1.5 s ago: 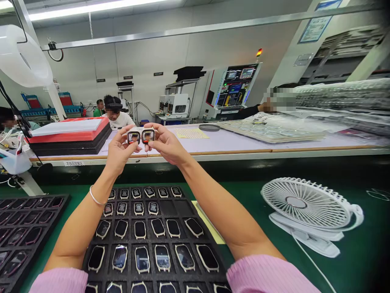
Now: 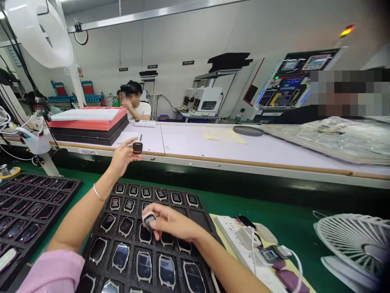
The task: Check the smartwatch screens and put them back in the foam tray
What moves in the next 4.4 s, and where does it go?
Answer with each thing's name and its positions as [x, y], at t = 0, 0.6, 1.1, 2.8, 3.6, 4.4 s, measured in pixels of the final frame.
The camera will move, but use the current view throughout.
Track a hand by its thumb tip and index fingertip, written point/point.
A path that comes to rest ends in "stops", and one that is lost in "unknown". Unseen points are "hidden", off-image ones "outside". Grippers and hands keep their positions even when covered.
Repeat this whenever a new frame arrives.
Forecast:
silver smartwatch: [138, 147] [139, 123] [140, 120] [139, 163] [140, 163] [135, 113]
silver smartwatch: [149, 220] [146, 245] [147, 245] [171, 144] stops
left hand: [134, 151]/[137, 139] [142, 130]/[139, 112] [141, 129]/[140, 108] [143, 173]/[138, 151] [143, 172]/[138, 158] [138, 123]/[132, 99]
right hand: [148, 225]/[145, 217] [147, 250]/[139, 243] [147, 252]/[139, 243] [167, 145]/[172, 140] [143, 168]/[146, 172] [155, 196]/[158, 195]

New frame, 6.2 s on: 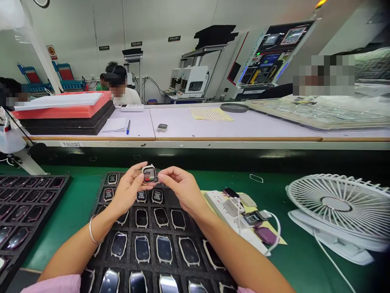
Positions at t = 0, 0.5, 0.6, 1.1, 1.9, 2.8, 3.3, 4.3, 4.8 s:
silver smartwatch: [149, 174] [150, 175] [151, 175] [150, 175] [151, 175] [137, 167] [136, 172] [141, 176] [141, 176]
silver smartwatch: [162, 127] [162, 127] [162, 127] [162, 127] [162, 127] [163, 126] [152, 180] [157, 179] [157, 180]
left hand: [146, 172]/[147, 163] [149, 175]/[149, 165] [149, 175]/[149, 165] [150, 175]/[149, 167] [151, 176]/[149, 168] [143, 174]/[135, 154] [144, 179]/[136, 163] [146, 183]/[141, 168] [145, 184]/[141, 169]
right hand: [157, 174]/[158, 177] [155, 176]/[156, 178] [155, 176]/[156, 178] [156, 176]/[157, 178] [156, 175]/[157, 178] [158, 133]/[163, 127] [149, 192]/[150, 174] [156, 188]/[154, 173] [157, 186]/[154, 174]

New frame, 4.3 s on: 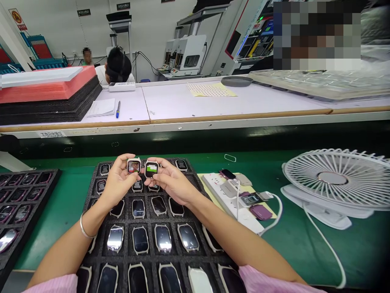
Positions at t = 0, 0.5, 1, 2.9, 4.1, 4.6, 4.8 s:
silver smartwatch: [133, 166] [134, 166] [134, 168] [100, 159] [173, 182] stops
silver smartwatch: [152, 169] [153, 170] [152, 172] [207, 164] [189, 180] stops
left hand: [140, 174]/[134, 158] [139, 175]/[134, 158] [140, 171]/[134, 161] [107, 161]/[109, 149] [168, 189]/[169, 173] [102, 210]/[95, 203] [102, 210]/[97, 203]
right hand: [152, 178]/[148, 161] [152, 176]/[149, 163] [152, 177]/[148, 163] [204, 167]/[186, 161] [191, 189]/[181, 173] [124, 213]/[127, 205] [113, 213]/[119, 204]

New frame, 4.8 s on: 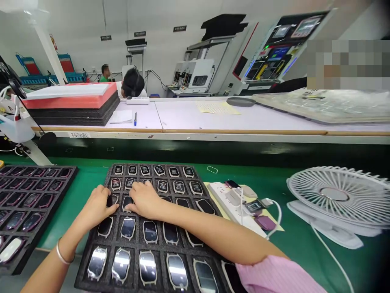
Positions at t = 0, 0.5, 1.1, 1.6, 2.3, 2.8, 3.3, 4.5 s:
silver smartwatch: [112, 200] [120, 187] [141, 166] [146, 158] [148, 162] stops
silver smartwatch: [128, 203] [155, 185] [170, 176] [170, 152] [169, 158] stops
left hand: [116, 203]/[111, 196] [126, 192]/[123, 183] [147, 171]/[146, 159] [152, 160]/[149, 150] [156, 165]/[153, 156] [159, 166]/[154, 156] stops
right hand: [126, 206]/[132, 199] [148, 184]/[147, 178] [168, 176]/[158, 163] [173, 157]/[164, 147] [173, 164]/[162, 154] stops

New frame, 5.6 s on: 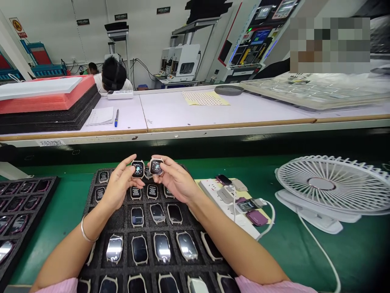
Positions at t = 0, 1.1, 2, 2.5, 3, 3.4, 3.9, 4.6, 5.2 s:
left hand: [137, 165]/[136, 156] [142, 175]/[140, 164] [144, 174]/[141, 165] [141, 174]/[141, 165] [141, 173]/[140, 165] [141, 175]/[140, 165] [144, 175]/[141, 164] [143, 180]/[141, 163] [144, 179]/[142, 163]
right hand: [158, 164]/[153, 158] [153, 175]/[151, 161] [153, 173]/[152, 162] [154, 171]/[152, 163] [154, 175]/[151, 164] [155, 176]/[151, 163] [156, 178]/[151, 163] [155, 176]/[151, 161] [155, 173]/[152, 161]

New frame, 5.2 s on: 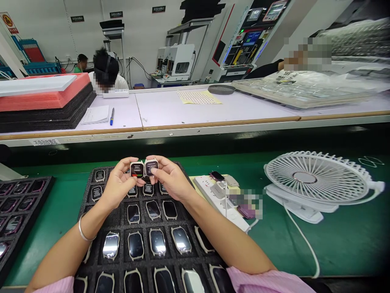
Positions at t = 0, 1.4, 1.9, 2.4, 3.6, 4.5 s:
silver smartwatch: [136, 169] hidden hidden [141, 260] [121, 160] [126, 163]
silver smartwatch: [151, 168] [152, 169] [153, 168] [152, 166] [184, 272] [145, 161]
right hand: [150, 170]/[147, 159] [149, 169]/[149, 161] [149, 172]/[149, 160] [150, 169]/[150, 158] outside/[174, 251] [148, 151]/[140, 151]

